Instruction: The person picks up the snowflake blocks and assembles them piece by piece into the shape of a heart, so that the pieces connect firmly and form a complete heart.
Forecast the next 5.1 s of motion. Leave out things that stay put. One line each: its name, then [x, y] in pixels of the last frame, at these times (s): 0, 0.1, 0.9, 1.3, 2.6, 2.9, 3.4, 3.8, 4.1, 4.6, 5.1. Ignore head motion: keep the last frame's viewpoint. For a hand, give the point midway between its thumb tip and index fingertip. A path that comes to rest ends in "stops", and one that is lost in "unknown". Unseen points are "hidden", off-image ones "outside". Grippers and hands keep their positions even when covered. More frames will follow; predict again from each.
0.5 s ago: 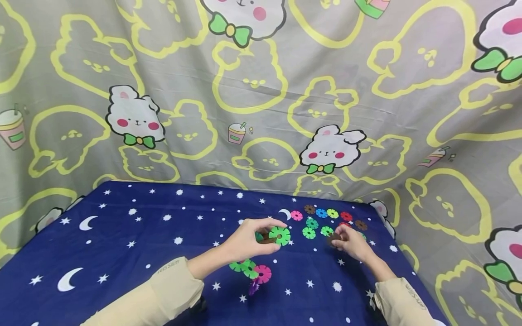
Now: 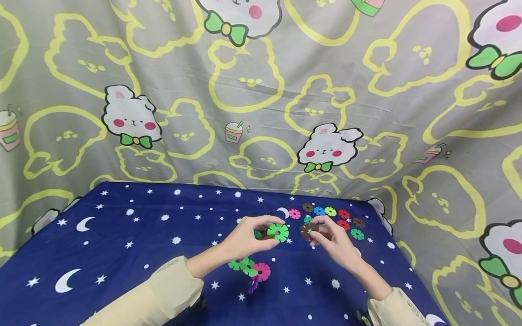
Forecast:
chain of joined snowflake blocks: [254, 253] [254, 253] [255, 251] [255, 251] [257, 244] [251, 249] [251, 250] [250, 251] [246, 251] [241, 247] [242, 247]
brown snowflake block: [308, 232] [306, 232] [293, 234] [291, 234] [297, 230] [287, 237] [280, 237] [279, 238] [276, 240] [269, 236] [270, 235]
light green snowflake block: [307, 231] [307, 231] [307, 231] [307, 231] [307, 231] [307, 231] [307, 231] [307, 231] [307, 231] [307, 231] [313, 240]
left hand: [283, 234] [283, 235] [283, 241] [283, 241] [278, 232] [281, 235] [282, 241] [282, 241] [278, 244] [270, 241] [271, 240]
right hand: [311, 231] [308, 231] [294, 230] [290, 230] [299, 225] [291, 230] [284, 235] [284, 235] [303, 219] [309, 235] [313, 245]

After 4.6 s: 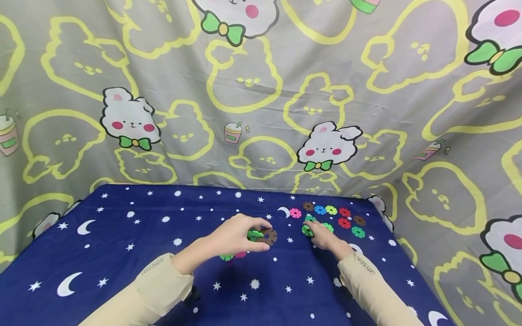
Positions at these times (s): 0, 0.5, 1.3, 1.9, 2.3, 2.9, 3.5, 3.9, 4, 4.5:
light green snowflake block: [308, 230] [314, 239] [289, 231] [282, 236] [276, 231] [279, 230] [279, 231] [275, 231] stops
light green snowflake block: [328, 227] [328, 227] [328, 227] [328, 227] [328, 227] [328, 227] [328, 227] [326, 230] [326, 234] [323, 241]
left hand: [271, 241] [272, 240] [275, 237] [277, 245] [270, 240] [281, 229] [279, 229] [276, 229] stops
right hand: [310, 234] [314, 244] [290, 229] [281, 238] [281, 235] [285, 235] [326, 223] [326, 235] [327, 238] [323, 237]

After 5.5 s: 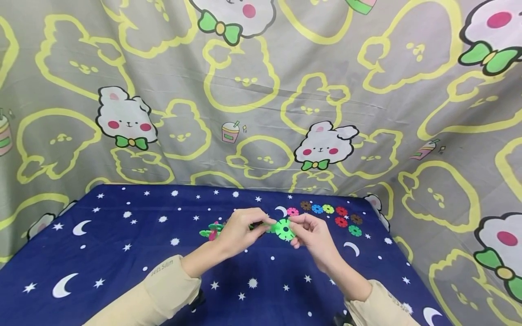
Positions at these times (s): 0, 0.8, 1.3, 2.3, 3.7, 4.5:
chain of joined snowflake blocks: [228, 232] [254, 218] [266, 182] [262, 212] [239, 251] [234, 252]
brown snowflake block: hidden [268, 220] [292, 202] [279, 215] [258, 271] [239, 279]
light green snowflake block: [269, 226] [281, 220] [301, 208] [290, 216] [267, 272] [243, 287]
light green snowflake block: [285, 229] [292, 224] [307, 215] [302, 220] [274, 284] [252, 297]
left hand: [274, 228] [267, 206] [232, 180] [231, 187] [264, 212] [270, 224]
right hand: [289, 225] [293, 220] [310, 214] [306, 222] [276, 229] [273, 228]

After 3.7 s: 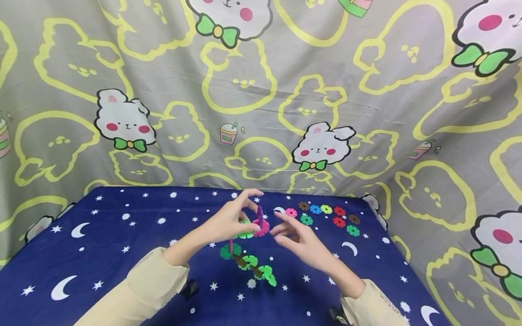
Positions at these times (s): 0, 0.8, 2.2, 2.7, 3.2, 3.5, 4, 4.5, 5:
chain of joined snowflake blocks: [237, 251] [233, 252] [228, 250] [227, 250] [226, 250] [227, 249] [223, 250] [225, 245] [222, 244]
brown snowflake block: [256, 271] [238, 279] [233, 273] [233, 275] [234, 274] [234, 272] [225, 273] [231, 270] [233, 272]
light green snowflake block: [265, 272] [242, 286] [239, 280] [238, 280] [239, 279] [239, 276] [230, 280] [237, 273] [238, 276]
light green snowflake block: [271, 280] [248, 297] [244, 291] [244, 291] [245, 290] [243, 286] [233, 290] [241, 284] [243, 286]
dark green snowflake block: [307, 219] [307, 219] [305, 229] [291, 211] [273, 213] [269, 215] [263, 221] [261, 212] [257, 210]
left hand: [262, 212] [268, 224] [264, 228] [261, 224] [261, 223] [263, 230] [259, 238] [256, 232] [256, 201]
right hand: [274, 229] [271, 229] [306, 229] [294, 211] [276, 211] [271, 213] [263, 218] [261, 210] [259, 209]

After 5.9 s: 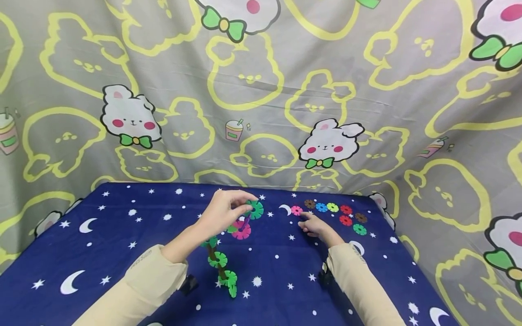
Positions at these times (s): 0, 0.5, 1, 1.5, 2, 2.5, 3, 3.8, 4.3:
chain of joined snowflake blocks: [220, 241] [220, 242] [220, 241] [220, 242] [228, 239] [241, 238] stops
brown snowflake block: [222, 271] [221, 271] [222, 271] [222, 272] [232, 264] [251, 258] stops
light green snowflake block: [228, 278] [227, 279] [228, 278] [228, 278] [238, 268] [258, 260] stops
light green snowflake block: [232, 290] [232, 290] [233, 291] [232, 290] [243, 279] [263, 267] stops
dark green snowflake block: [254, 209] [254, 211] [256, 211] [257, 210] [259, 205] [264, 204] [266, 207] [265, 209] [259, 206]
pink snowflake block: [297, 210] [296, 211] [297, 222] [298, 225] [288, 208] [281, 209] [279, 213] [275, 215] [272, 213]
right hand: [300, 219] [298, 219] [299, 224] [299, 228] [288, 206] [283, 207] [280, 211] stops

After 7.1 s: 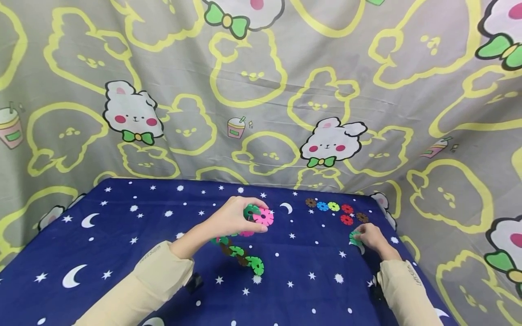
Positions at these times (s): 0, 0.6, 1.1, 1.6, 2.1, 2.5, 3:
chain of joined snowflake blocks: [232, 242] [233, 242] [234, 243] [237, 243] [243, 243] [250, 262] [247, 271]
brown snowflake block: [243, 260] [244, 261] [245, 261] [246, 262] [264, 271] [281, 296] [279, 305]
light green snowflake block: [259, 268] [259, 269] [259, 270] [259, 269] [282, 283] [302, 299] [302, 311]
dark green snowflake block: [251, 213] [252, 211] [255, 212] [259, 213] [255, 205] [246, 234] [241, 243]
pink snowflake block: [263, 217] [265, 215] [268, 217] [270, 217] [269, 210] [259, 228] [253, 236]
dark green snowflake block: [356, 238] [305, 213] [284, 218] [285, 217] [285, 208] [276, 223] [268, 231]
left hand: [268, 221] [270, 218] [273, 219] [277, 220] [275, 210] [275, 213] [276, 218]
right hand: [356, 237] [305, 212] [284, 220] [284, 219] [290, 211] [281, 226] [273, 231]

